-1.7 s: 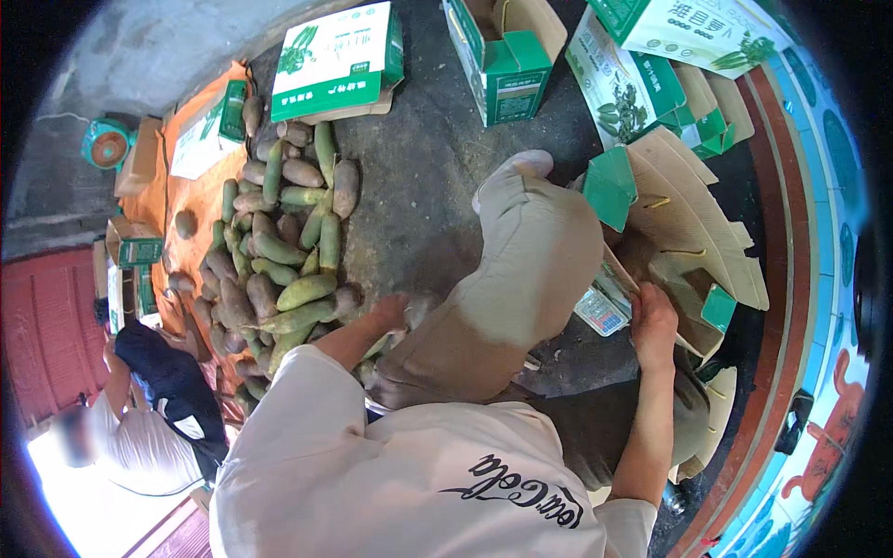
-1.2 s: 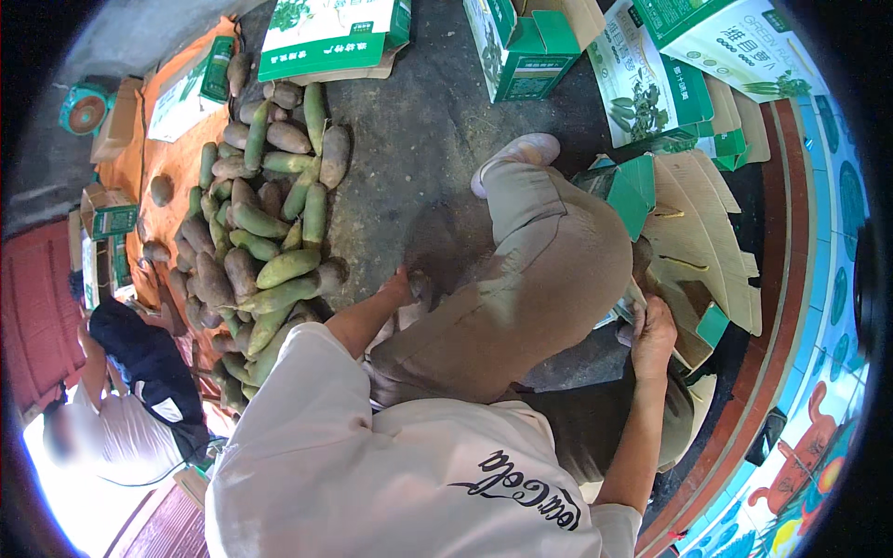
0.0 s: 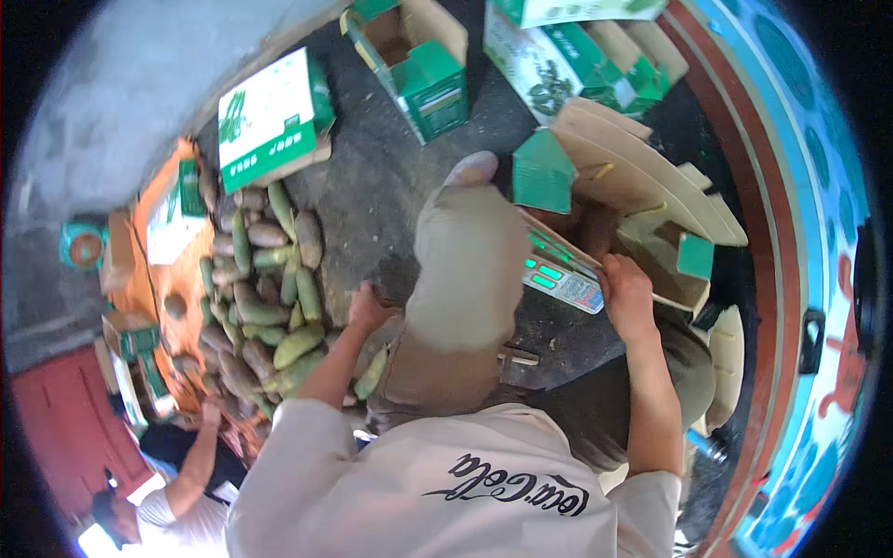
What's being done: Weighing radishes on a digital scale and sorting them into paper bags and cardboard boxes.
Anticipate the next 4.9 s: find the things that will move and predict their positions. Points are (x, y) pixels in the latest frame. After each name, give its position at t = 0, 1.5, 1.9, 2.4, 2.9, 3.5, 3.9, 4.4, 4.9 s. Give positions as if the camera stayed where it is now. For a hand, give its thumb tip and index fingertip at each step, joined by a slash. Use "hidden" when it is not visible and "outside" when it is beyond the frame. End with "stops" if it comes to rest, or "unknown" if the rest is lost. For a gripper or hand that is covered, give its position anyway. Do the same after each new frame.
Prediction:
brown muddy radish: (389, 293) (598, 219) stops
long tapered green radish: (299, 372) (299, 372) (299, 372) (299, 372) (299, 372) (299, 372) (304, 378) (432, 211) (647, 284)
left hand: (401, 315)/(379, 283) (605, 224)/(626, 188) (389, 220)/(389, 200) (357, 354)/(353, 339) (325, 348)/(316, 324) (304, 371)/(277, 352) (308, 360)/(289, 353) (398, 243)/(365, 213) (610, 244)/(616, 204)
right hand: (610, 275)/(614, 270) (596, 273)/(594, 266) (605, 277)/(605, 275) (654, 282)/(658, 270) (717, 362)/(719, 357) (705, 355)/(708, 355) (702, 353)/(707, 352) (698, 355)/(706, 353) (702, 362)/(707, 360)

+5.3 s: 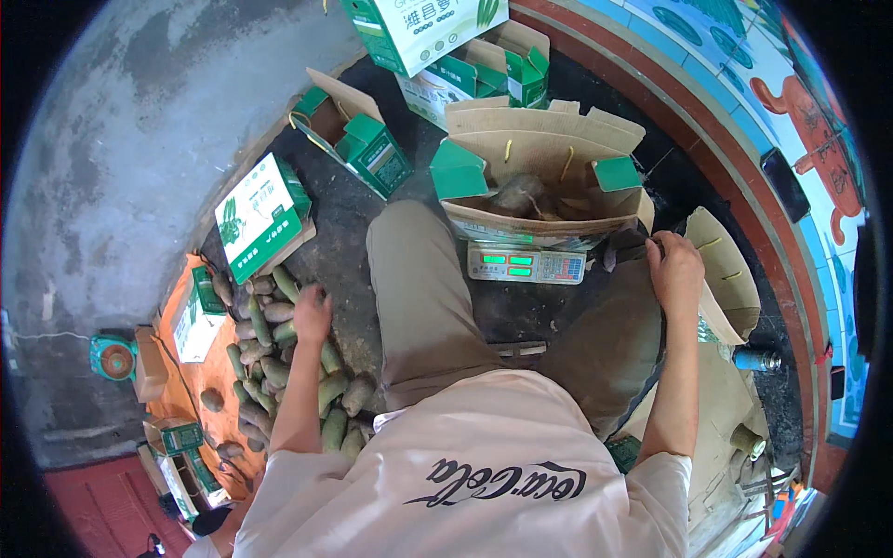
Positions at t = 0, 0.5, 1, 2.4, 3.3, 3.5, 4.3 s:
plump green radish: (332, 389) (332, 389) (334, 394) (337, 222) (563, 193) stops
left hand: (332, 302)/(322, 289) (332, 417)/(315, 400) (344, 411)/(322, 404) (325, 233)/(311, 224) (530, 186)/(518, 162) (460, 189)/(448, 161) (362, 414)/(349, 403)

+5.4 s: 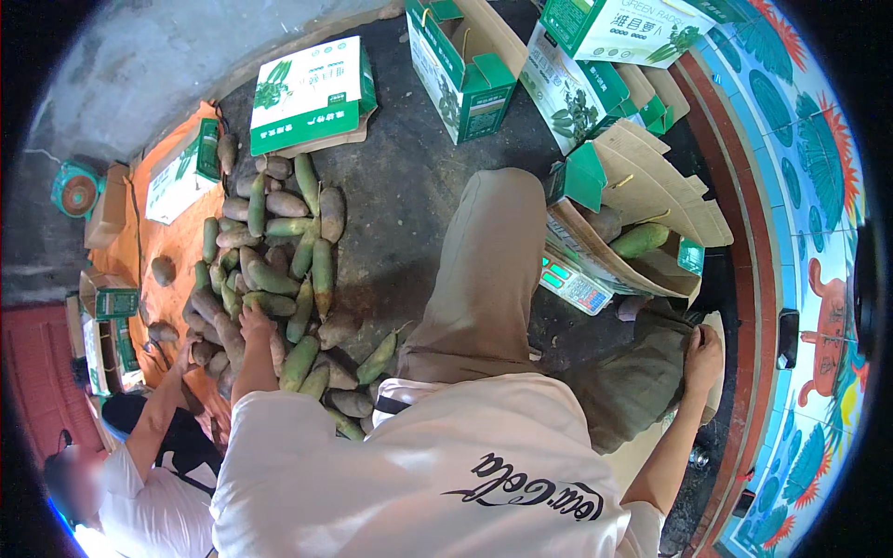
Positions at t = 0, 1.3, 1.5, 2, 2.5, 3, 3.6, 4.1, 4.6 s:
reddish-brown radish: (264, 334) (264, 334) (287, 340) (311, 329) (330, 321) (345, 315) (368, 327) stops
left hand: (272, 328)/(255, 302) (298, 339)/(294, 324) (315, 336)/(312, 323) (299, 324)/(278, 303) (314, 319)/(292, 308) (335, 341)/(330, 321) (362, 343)/(359, 330) (341, 326)/(329, 315) (318, 333)/(287, 329)

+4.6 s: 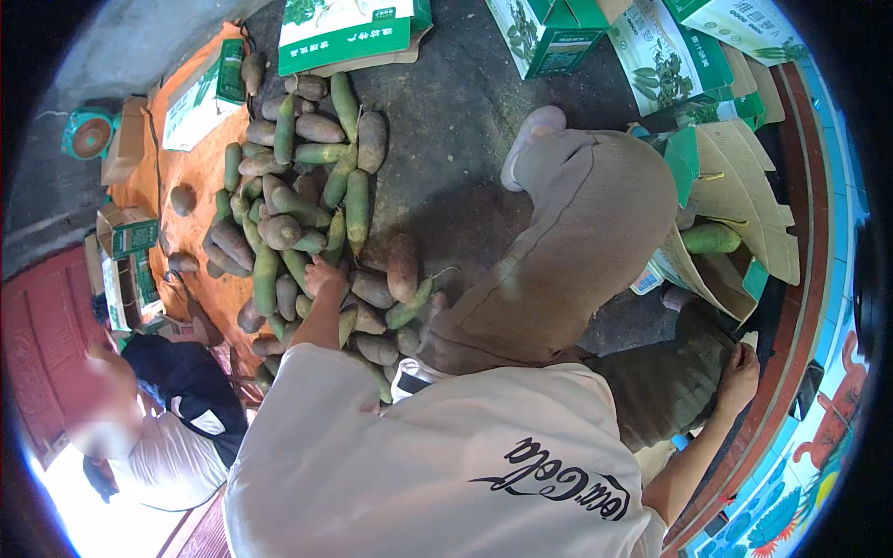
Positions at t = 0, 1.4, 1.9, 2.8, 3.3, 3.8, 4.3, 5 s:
slender green radish: (333, 237) (612, 85) (679, 249) stops
tan-brown radish: hidden hidden hidden (402, 221) (397, 239) (396, 239) (393, 210) (707, 172)
left hand: (348, 268)/(315, 261) (615, 120)/(615, 66) (734, 204)/(752, 167) (422, 213)/(415, 207) (405, 267)/(387, 233) (390, 266)/(370, 255) (397, 208)/(386, 218) (730, 188)/(713, 153)

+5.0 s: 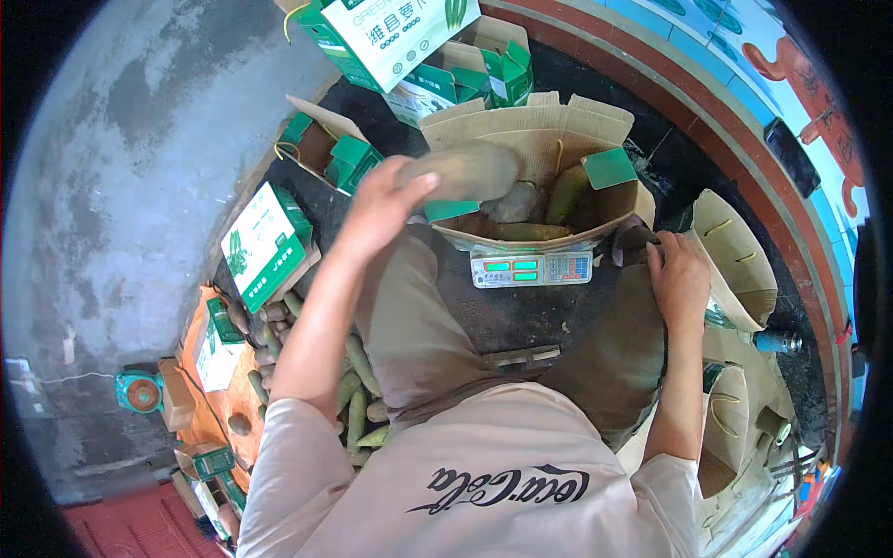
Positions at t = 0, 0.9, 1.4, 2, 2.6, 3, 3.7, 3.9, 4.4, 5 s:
tan-brown radish: (463, 172) (532, 214) stops
thick green radish: (387, 386) (387, 386) (417, 384) (396, 387) (366, 174) (474, 174) (497, 178) stops
left hand: (434, 180)/(424, 170) (378, 344)/(374, 340) (427, 403)/(416, 387) (400, 406)/(390, 398) (351, 216)/(326, 171) (470, 176)/(477, 142) (341, 292)/(334, 283) (370, 353)/(363, 347) (413, 410)/(407, 397) (360, 403)/(342, 397)

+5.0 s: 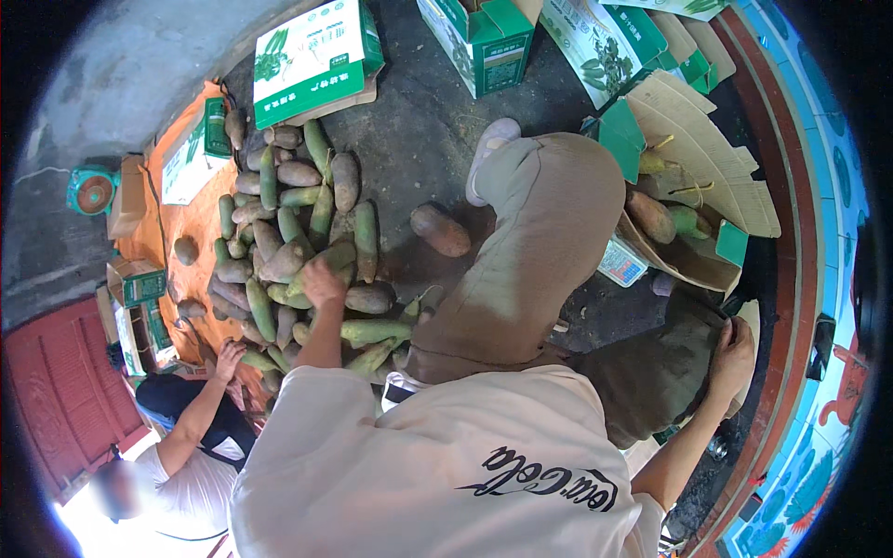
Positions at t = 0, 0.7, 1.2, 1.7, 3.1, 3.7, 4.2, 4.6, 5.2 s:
long yellowish-green radish: (325, 266) (330, 263) (339, 209) (634, 100) (673, 190) stops
left hand: (339, 279)/(321, 264) (330, 286)/(314, 284) (323, 220)/(316, 241) (585, 88)/(556, 89) (370, 264)/(364, 261) (394, 272)/(389, 271) (399, 291)/(396, 285) (431, 267)/(427, 244) (464, 261)/(474, 236)

